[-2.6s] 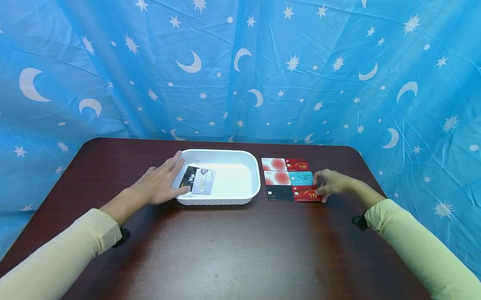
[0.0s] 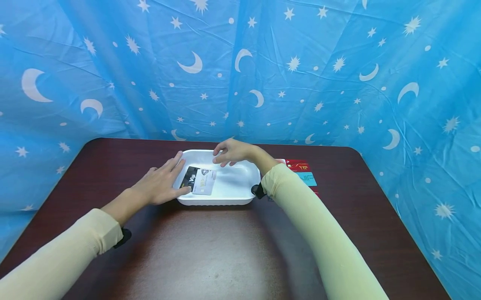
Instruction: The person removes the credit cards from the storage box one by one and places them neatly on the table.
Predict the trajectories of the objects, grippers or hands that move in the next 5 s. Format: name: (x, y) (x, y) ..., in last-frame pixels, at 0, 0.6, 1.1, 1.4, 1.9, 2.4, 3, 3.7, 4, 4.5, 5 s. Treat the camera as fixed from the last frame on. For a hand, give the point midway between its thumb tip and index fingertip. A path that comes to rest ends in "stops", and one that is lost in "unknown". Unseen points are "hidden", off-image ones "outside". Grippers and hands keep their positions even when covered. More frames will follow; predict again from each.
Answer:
silver card with gold VIP lettering: (204, 182) (204, 182) (204, 182) (203, 184) (202, 186) (202, 187) (202, 186) (211, 185) (219, 185) (236, 171) (256, 168)
right hand: (207, 159) (198, 165) (195, 170) (194, 173) (192, 176) (191, 179) (198, 177) (210, 179) (217, 178) (239, 167) (260, 164)

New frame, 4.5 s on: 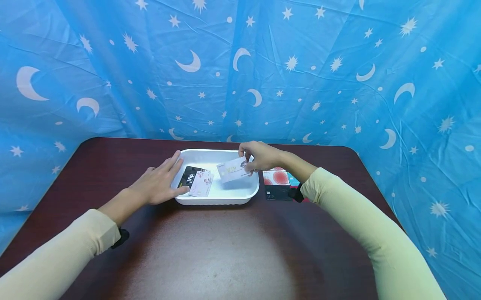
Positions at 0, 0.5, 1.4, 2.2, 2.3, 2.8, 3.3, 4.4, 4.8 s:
silver card with gold VIP lettering: (234, 170) (254, 167) (287, 179) (288, 205) (288, 206) (285, 209) (285, 209) (283, 210) (281, 211)
right hand: (237, 165) (258, 163) (290, 176) (291, 202) (291, 203) (287, 207) (287, 207) (285, 208) (280, 192)

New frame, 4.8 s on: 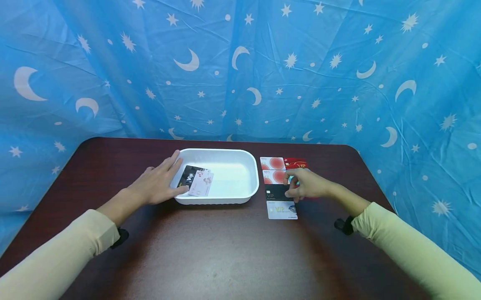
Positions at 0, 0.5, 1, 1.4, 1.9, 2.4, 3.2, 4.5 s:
right hand: (279, 192) (250, 160) (222, 158) (208, 160) (196, 166) (190, 170) (188, 174) (191, 171)

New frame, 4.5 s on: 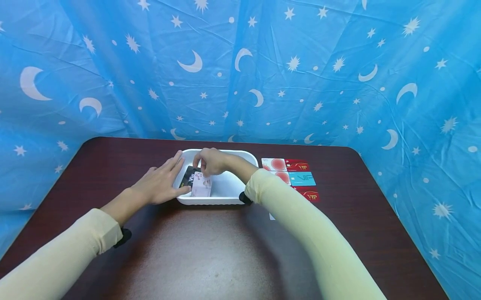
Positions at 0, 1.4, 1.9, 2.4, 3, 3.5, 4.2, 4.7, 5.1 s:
pale pink floral card: (202, 184) (230, 181) (258, 176) (287, 177) (314, 196) (319, 207) (313, 211) stops
right hand: (194, 171) (234, 176) (264, 171) (295, 174) (320, 192) (324, 201) (317, 206) stops

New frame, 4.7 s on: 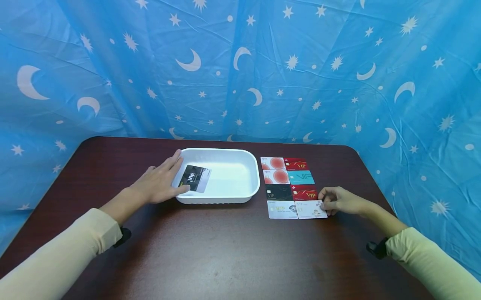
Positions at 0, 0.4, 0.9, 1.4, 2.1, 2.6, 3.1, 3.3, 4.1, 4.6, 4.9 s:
right hand: (315, 205) (314, 204) (301, 171) (257, 150) (216, 153) (202, 161) (190, 167) (188, 167) (184, 173) stops

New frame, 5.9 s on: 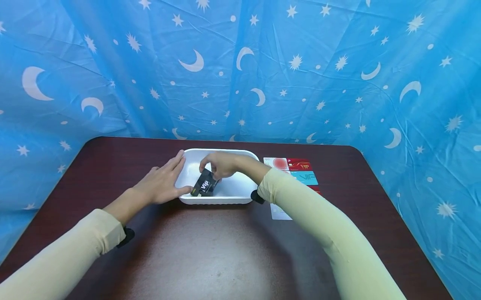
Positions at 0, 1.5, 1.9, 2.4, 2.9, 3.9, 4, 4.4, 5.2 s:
black card with white Vip lettering: (205, 183) (240, 183) (254, 188) (273, 209) (286, 223) (290, 230) stops
right hand: (202, 176) (242, 176) (257, 183) (277, 203) (289, 218) (294, 226) stops

